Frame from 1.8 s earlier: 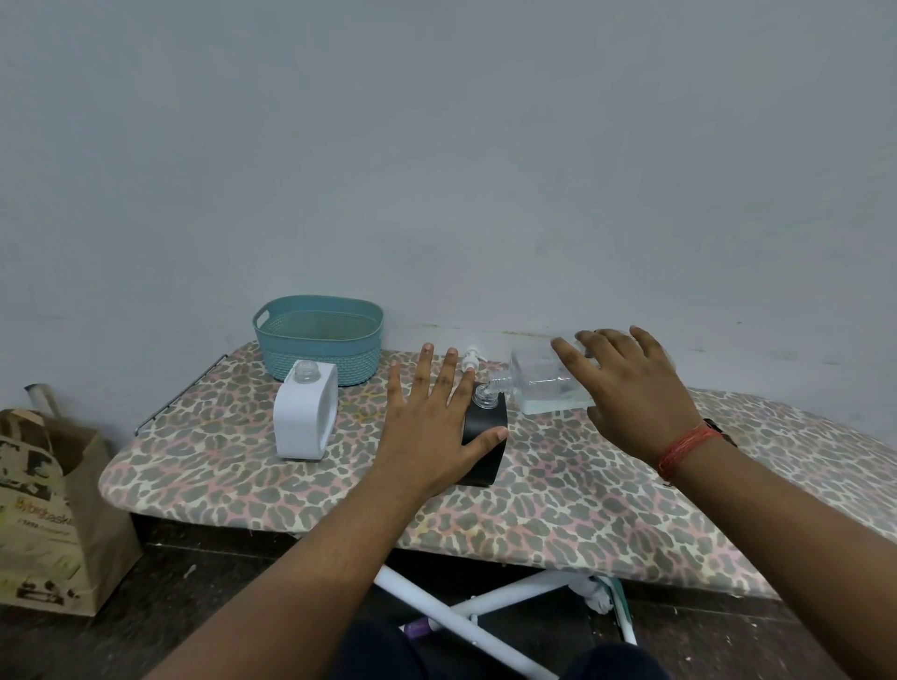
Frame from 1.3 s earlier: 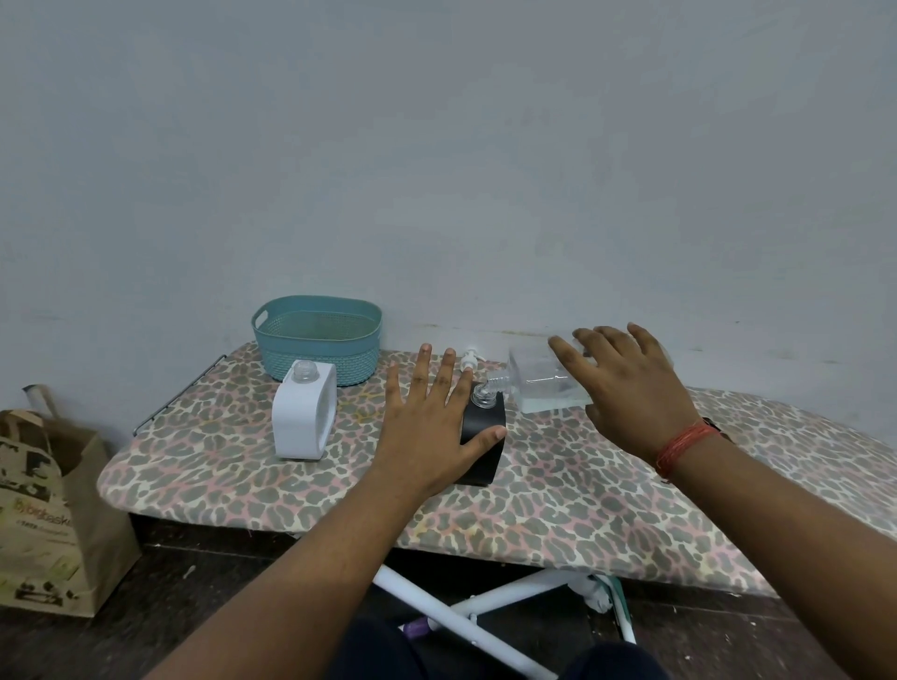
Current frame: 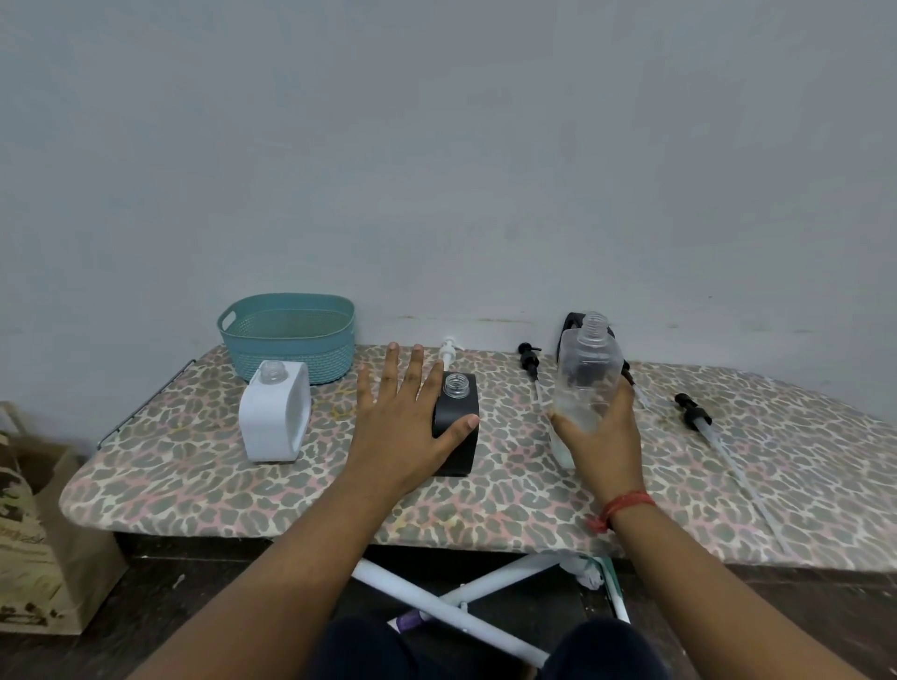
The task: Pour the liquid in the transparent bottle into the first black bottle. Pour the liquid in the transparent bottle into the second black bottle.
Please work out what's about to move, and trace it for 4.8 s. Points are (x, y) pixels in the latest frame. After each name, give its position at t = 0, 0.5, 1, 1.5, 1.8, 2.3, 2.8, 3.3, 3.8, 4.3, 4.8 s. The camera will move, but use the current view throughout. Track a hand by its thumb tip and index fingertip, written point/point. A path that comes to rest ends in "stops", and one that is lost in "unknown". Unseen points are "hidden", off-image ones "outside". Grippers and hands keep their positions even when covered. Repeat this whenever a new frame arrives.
black dispenser bottle: (455, 423) (455, 423) (455, 424) (416, 414) (380, 407) (379, 407) (370, 411) (361, 405) stops
black dispenser bottle: (577, 341) (577, 341) (577, 341) (577, 341) (577, 341) (577, 341) (577, 341) (577, 341) (577, 341) (577, 341) (598, 348)
left hand: (472, 413)/(438, 355) (467, 411)/(428, 354) (437, 392)/(427, 375) (402, 393)/(402, 369) (366, 387)/(367, 365) (360, 389)/(362, 369) (363, 408)/(332, 365) (505, 388)/(472, 329) (518, 372)/(493, 329) (563, 336)/(555, 296) (597, 366)/(607, 311)
right hand: (551, 411)/(607, 369) (600, 432)/(649, 411) (471, 422)/(477, 396) (411, 414)/(415, 386) (369, 408)/(374, 378) (365, 411)/(375, 380) (401, 442)/(430, 399) (541, 408)/(558, 362) (673, 366)/(677, 345) (639, 351)/(667, 322) (652, 347)/(685, 313)

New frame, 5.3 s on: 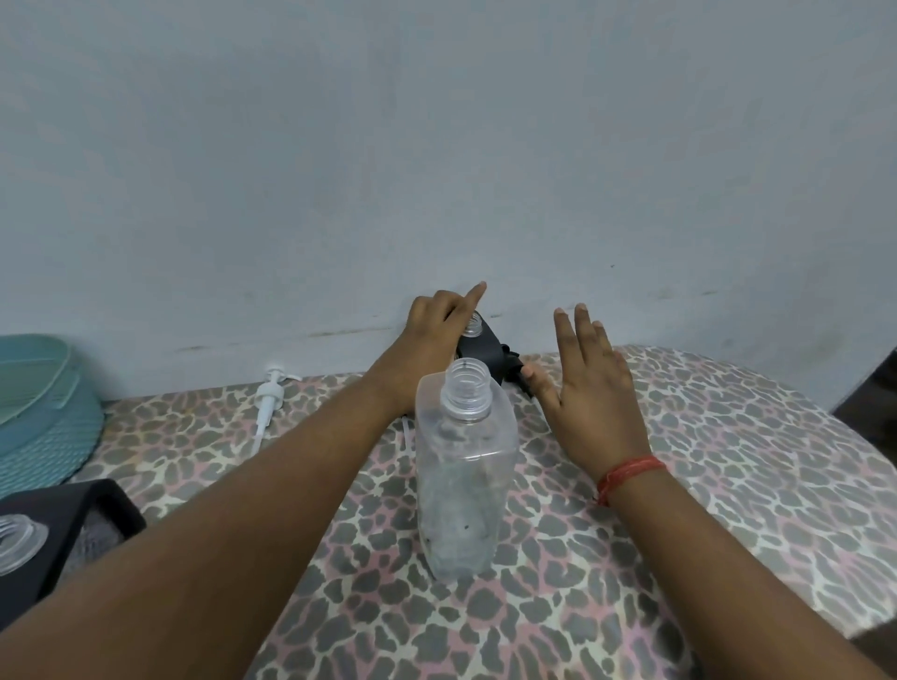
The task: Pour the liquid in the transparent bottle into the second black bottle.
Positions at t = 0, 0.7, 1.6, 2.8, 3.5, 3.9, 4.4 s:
transparent plastic bottle: (465, 472) (465, 472) (465, 472) (467, 460) (428, 450) (428, 441) (423, 441)
black dispenser bottle: (476, 348) (396, 343) (294, 588) (299, 533) (262, 601) stops
left hand: (471, 369)/(475, 283) (425, 371)/(376, 238) (336, 646)/(261, 446) (313, 622)/(262, 455) (267, 598)/(175, 470) (278, 567)/(196, 439) (280, 565)/(202, 436)
right hand: (530, 364)/(562, 312) (545, 356)/(583, 288) (501, 535)/(536, 424) (411, 516)/(478, 441) (470, 514)/(463, 406) (486, 505)/(456, 399) (486, 500)/(446, 396)

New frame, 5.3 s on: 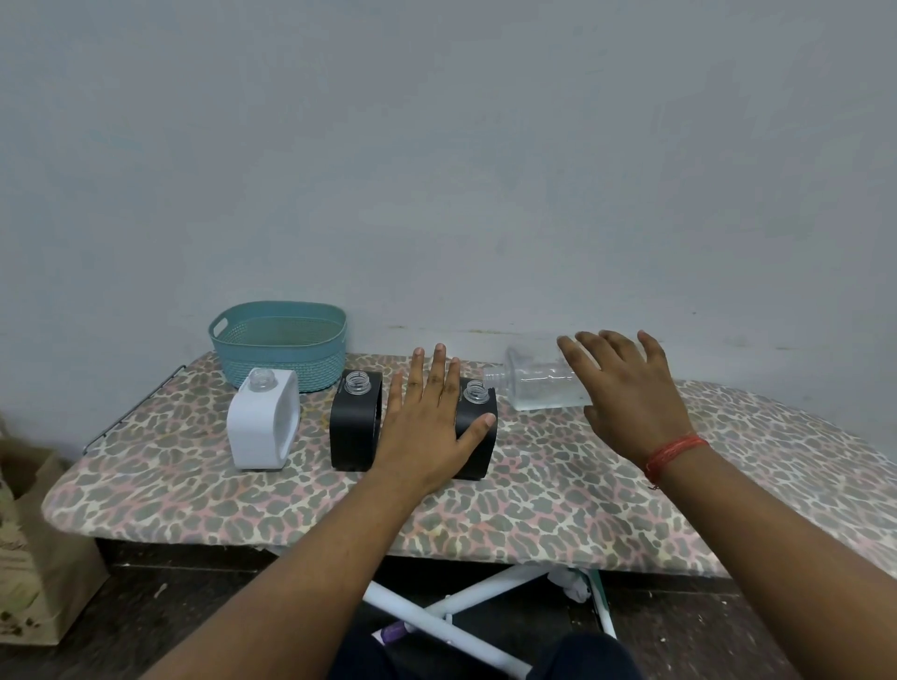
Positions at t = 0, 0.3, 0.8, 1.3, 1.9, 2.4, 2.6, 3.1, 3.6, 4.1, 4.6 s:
transparent plastic bottle: (554, 376) (553, 375) (551, 374) (551, 373) (551, 371) (551, 370) (552, 371) (551, 392) (598, 401) (603, 407) (597, 408)
left hand: (490, 413)/(453, 352) (490, 413)/(454, 353) (490, 413)/(455, 353) (489, 414)/(455, 354) (490, 413)/(456, 354) (490, 413)/(456, 354) (488, 413)/(456, 355) (486, 414)/(453, 354) (482, 424)/(442, 367) (480, 447)/(440, 390) (474, 451)/(435, 398)
right hand: (600, 406)/(572, 344) (602, 402)/(571, 339) (606, 395)/(570, 337) (606, 390)/(570, 334) (603, 386)/(568, 331) (606, 383)/(567, 330) (606, 389)/(569, 333) (576, 433)/(577, 364) (560, 427)/(609, 394) (562, 441)/(612, 407) (561, 482)/(597, 455)

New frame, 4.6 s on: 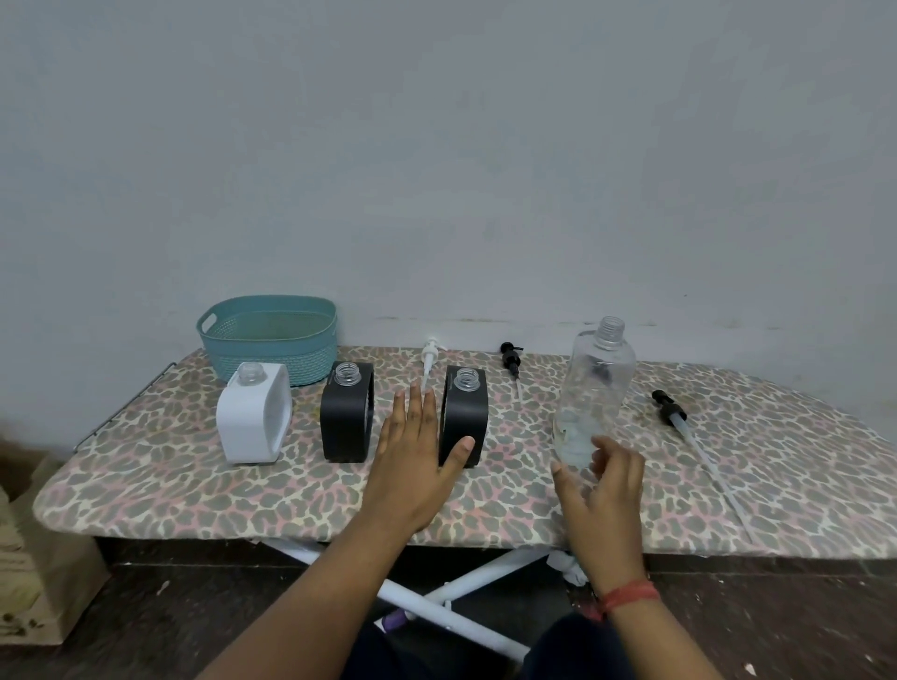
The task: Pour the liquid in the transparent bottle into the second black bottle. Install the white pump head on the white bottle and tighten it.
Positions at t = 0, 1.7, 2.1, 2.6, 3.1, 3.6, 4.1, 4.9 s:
white pump head: (430, 355) (414, 341) (329, 248) (258, 272) (252, 336) (256, 357) stops
left hand: (466, 439)/(426, 387) (270, 408)/(210, 373) (272, 404)/(199, 364) (273, 405)/(208, 366) (273, 407)/(216, 372) (274, 417)/(223, 374) (267, 421)/(221, 373) (264, 423)/(218, 374)
right hand: (553, 467)/(589, 439) (405, 335)/(408, 333) (315, 258)/(323, 196) (237, 285)/(262, 230) (239, 354)/(250, 298) (252, 373)/(259, 330) (223, 373)/(250, 353) (243, 373)/(260, 349)

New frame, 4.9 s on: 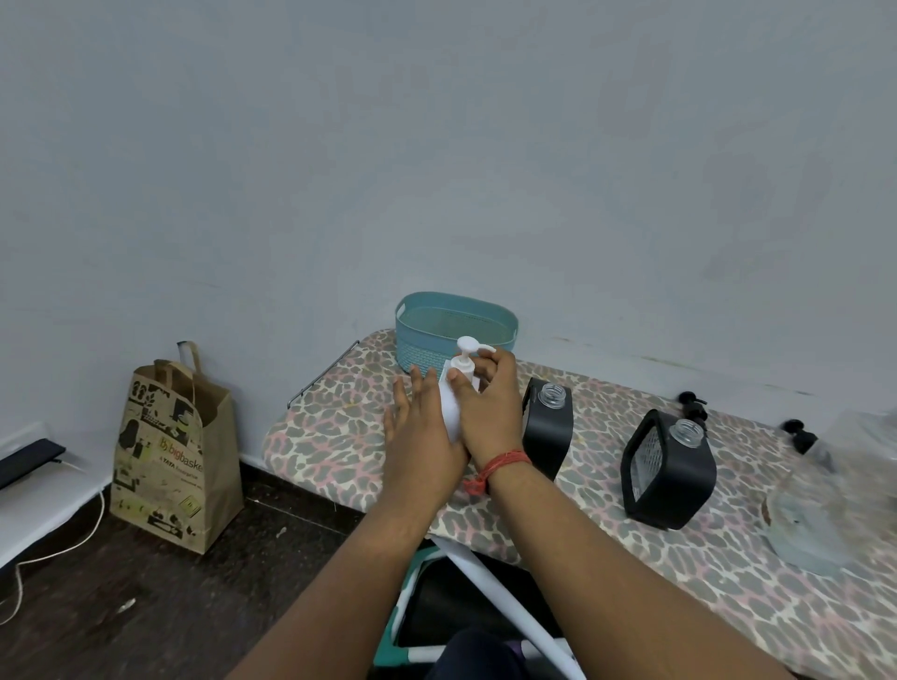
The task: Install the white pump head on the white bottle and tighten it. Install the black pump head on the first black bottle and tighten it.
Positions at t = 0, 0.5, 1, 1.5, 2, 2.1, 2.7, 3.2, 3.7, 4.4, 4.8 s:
black pump head: (694, 408) (694, 408) (694, 408) (694, 408) (694, 408) (694, 408) (694, 408) hidden hidden hidden (709, 301)
left hand: (458, 423)/(425, 366) (467, 417)/(425, 365) (470, 416)/(426, 367) (474, 412)/(426, 367) (471, 413)/(426, 364) (471, 411)/(426, 363) (475, 408)/(413, 355) (599, 456)/(544, 365) (586, 472)/(528, 398) (578, 467)/(524, 394) (586, 456)/(519, 385)
right hand: (453, 371)/(472, 351) (468, 374)/(460, 352) (457, 370)/(470, 343) (453, 365)/(486, 323) (453, 370)/(464, 299) (450, 367)/(465, 301) (464, 367)/(500, 288) (666, 363)/(706, 317) (698, 392)/(707, 384) (700, 402)/(683, 400) (696, 301)/(699, 292)

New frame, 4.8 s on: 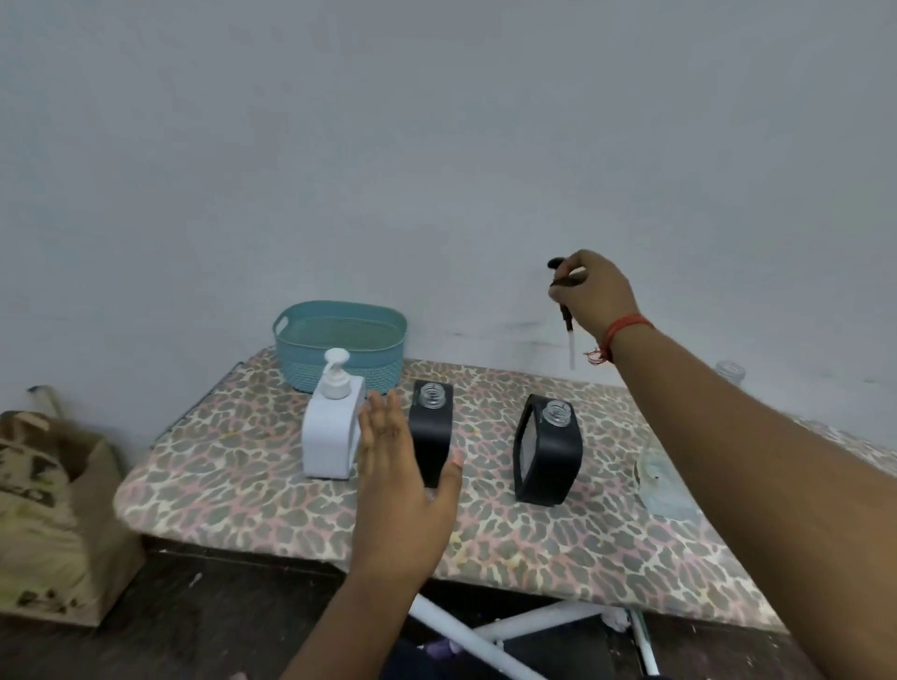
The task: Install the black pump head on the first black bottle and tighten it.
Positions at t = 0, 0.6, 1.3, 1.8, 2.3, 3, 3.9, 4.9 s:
black pump head: (565, 287) (483, 298) (438, 354) (435, 379) stops
left hand: (457, 453)/(382, 393) (467, 466)/(405, 392) (462, 440)/(399, 381) (450, 442)/(408, 384) (457, 441)/(406, 382) (452, 442)/(404, 386) stops
right hand: (558, 287)/(559, 279) (477, 303)/(484, 287) (428, 371)/(433, 343) (426, 397)/(430, 374) (427, 395)/(440, 376) (429, 401)/(443, 363) (424, 399)/(448, 363) (426, 396)/(439, 389)

